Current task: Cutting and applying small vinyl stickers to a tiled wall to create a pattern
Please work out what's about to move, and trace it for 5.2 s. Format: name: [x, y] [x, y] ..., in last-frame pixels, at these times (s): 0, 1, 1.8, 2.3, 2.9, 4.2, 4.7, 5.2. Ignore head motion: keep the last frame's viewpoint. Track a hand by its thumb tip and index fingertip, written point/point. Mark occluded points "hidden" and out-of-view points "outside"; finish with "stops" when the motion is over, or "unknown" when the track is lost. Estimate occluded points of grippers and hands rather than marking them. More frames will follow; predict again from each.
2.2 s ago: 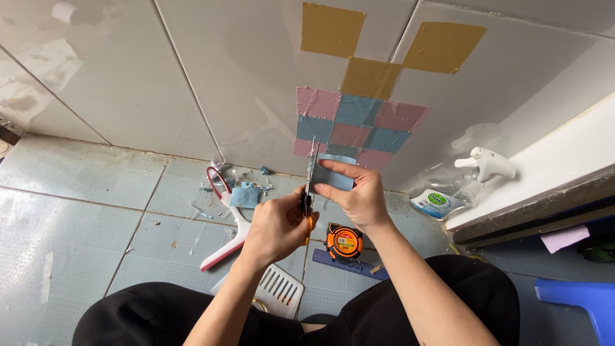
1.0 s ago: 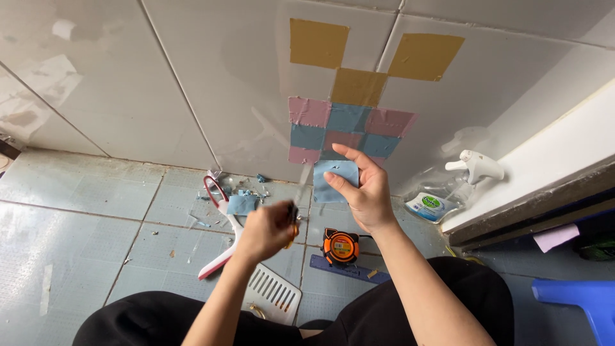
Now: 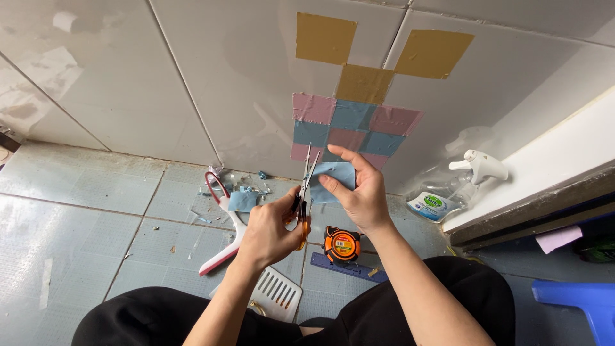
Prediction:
orange-handled scissors: [304, 190] [296, 261] [331, 225] stops
blue vinyl square: [332, 181] [337, 169] [402, 149] [403, 120] [411, 95] [412, 93] [412, 92] [412, 113]
left hand: [310, 222]/[304, 188] [282, 254]/[288, 251] [394, 145]/[377, 148] [401, 104]/[395, 109] [405, 77]/[395, 80] [414, 72]/[388, 87] [396, 78]/[383, 88] [402, 101]/[397, 97]
right hand: [322, 179]/[330, 150] [336, 165]/[347, 147] [409, 144]/[418, 131] [415, 103]/[415, 109] [426, 83]/[433, 85] [424, 77]/[445, 91] [436, 83]/[449, 94] [422, 97]/[428, 99]

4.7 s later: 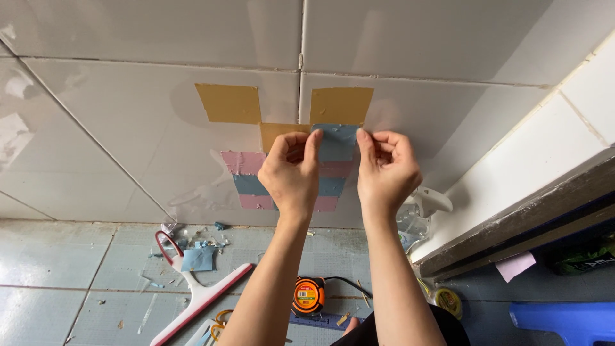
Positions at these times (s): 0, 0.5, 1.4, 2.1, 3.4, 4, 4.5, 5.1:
blue vinyl square: [337, 141] [341, 163] [336, 144] [335, 142] [327, 144] [331, 149] [329, 146] [334, 143]
white slotted plastic scraper: [203, 336] [203, 336] [203, 336] [203, 336] [203, 336] [203, 336] outside [274, 315]
thin blue vinyl strip: [205, 336] [205, 336] [205, 336] [205, 336] [205, 336] [205, 336] outside hidden
left hand: [318, 131]/[309, 141] [326, 154]/[322, 149] [322, 131]/[318, 138] [314, 127]/[303, 142] [267, 221]/[262, 222] [276, 333]/[273, 301] outside/[243, 328] [321, 234]/[334, 220]
right hand: [360, 130]/[375, 140] [348, 145]/[357, 145] [345, 128]/[356, 134] [355, 127]/[379, 140] [339, 127]/[375, 138] [346, 132]/[375, 144] [359, 126]/[375, 156] [357, 201]/[348, 214]

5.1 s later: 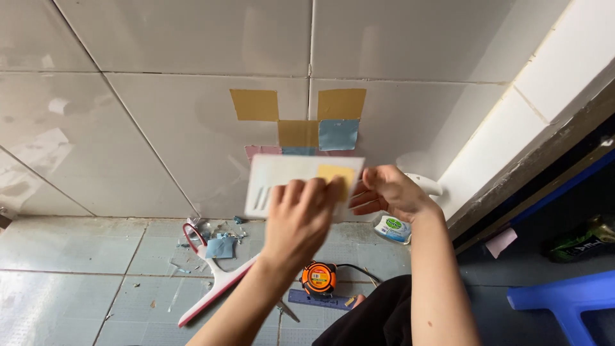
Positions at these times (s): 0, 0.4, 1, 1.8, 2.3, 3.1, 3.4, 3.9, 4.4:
white slotted plastic scraper: [303, 185] [330, 153] [334, 153] [331, 174] [335, 167] [335, 159] [329, 171] [329, 166] [286, 285]
left hand: [329, 196]/[339, 185] [328, 174]/[349, 149] [331, 171]/[352, 150] [331, 194]/[348, 172] [334, 190]/[352, 167] [338, 175]/[355, 151] [331, 187]/[349, 164] [334, 181]/[350, 162] [272, 340]/[272, 343]
right hand: [358, 174]/[351, 189] [366, 143]/[361, 140] [369, 152]/[368, 152] [362, 169]/[361, 173] [361, 163]/[361, 167] [374, 149]/[372, 152] [363, 161]/[362, 167] [362, 160]/[362, 168] [326, 229]/[328, 237]

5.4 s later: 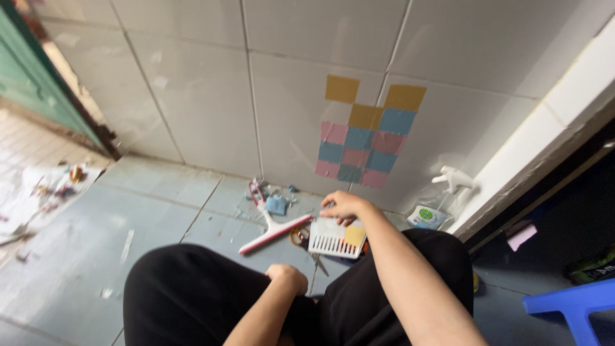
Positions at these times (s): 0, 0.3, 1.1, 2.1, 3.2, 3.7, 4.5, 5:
white slotted plastic scraper: [337, 237] [335, 239] [338, 232] [327, 201] [332, 198] [331, 195] [330, 197] [326, 192]
left hand: [303, 294]/[299, 287] [288, 295]/[281, 288] [272, 297]/[260, 299] [279, 289]/[274, 296] [263, 289]/[256, 294] [283, 223]/[281, 225] [282, 205]/[276, 209] [278, 195]/[279, 191]
right hand: [322, 216]/[323, 210] [341, 236]/[341, 229] [328, 243]/[315, 226] [340, 181]/[330, 178] [340, 179]/[336, 177] [340, 178]/[335, 174] [333, 186]/[327, 187] [333, 180]/[326, 179]

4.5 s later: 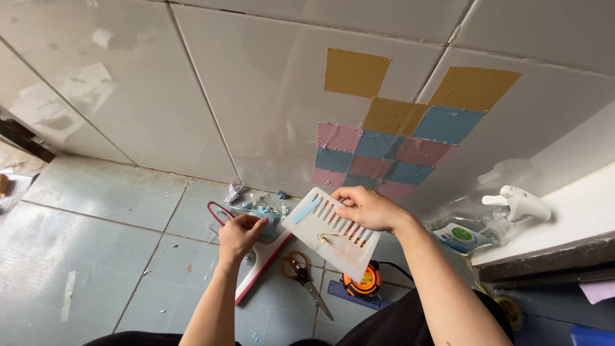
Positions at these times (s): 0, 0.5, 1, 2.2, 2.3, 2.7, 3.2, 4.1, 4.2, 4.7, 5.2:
white slotted plastic scraper: [332, 232] [326, 224] [316, 226] [324, 249] [321, 246] [307, 223] [308, 226] [309, 240] [313, 240] [292, 271] [297, 288]
translucent film sheet: [319, 223] [313, 212] [306, 208] [316, 220] [314, 218] [305, 204] [300, 215] [324, 234] [328, 238] [314, 279] [304, 275]
thin blue vinyl strip: [307, 210] [305, 198] [298, 192] [323, 198] [320, 195] [318, 188] [314, 203] [342, 232] [344, 233] [338, 259] [326, 255]
left hand: [267, 220]/[261, 222] [260, 209]/[262, 201] [308, 229]/[305, 226] [246, 248]/[229, 206] [250, 230]/[239, 203] [280, 210]/[274, 206] [271, 216]/[265, 212] [304, 249]/[316, 246] [308, 255]/[320, 251] [295, 254]/[285, 222] [299, 244]/[286, 252]
right hand: [336, 216]/[327, 214] [336, 205]/[325, 201] [329, 208]/[323, 198] [331, 217]/[326, 208] [337, 207]/[330, 206] [329, 202]/[320, 198] [318, 220]/[317, 211] [332, 191]/[336, 208] [334, 192]/[336, 207] [319, 210]/[316, 220] [343, 221]/[322, 212]

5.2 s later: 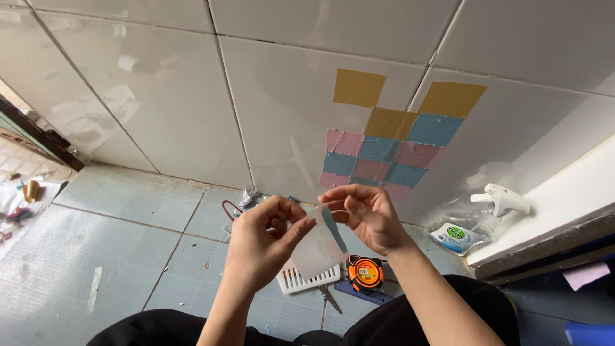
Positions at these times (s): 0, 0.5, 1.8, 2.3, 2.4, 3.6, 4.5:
translucent film sheet: [315, 245] [322, 241] [305, 217] [314, 219] [313, 220] [301, 206] [301, 208]
thin blue vinyl strip: [333, 229] [327, 211] hidden hidden hidden hidden [352, 163]
left hand: [311, 221]/[301, 226] [317, 212]/[317, 225] [290, 210]/[269, 209] [298, 218]/[295, 213] [297, 219]/[295, 213] [287, 210]/[283, 204] [294, 209]/[296, 190]
right hand: [347, 202]/[329, 196] [326, 214]/[329, 202] [319, 245]/[315, 229] [308, 234]/[301, 230] [300, 237]/[292, 226] [319, 204]/[318, 202] [346, 167]/[358, 152]

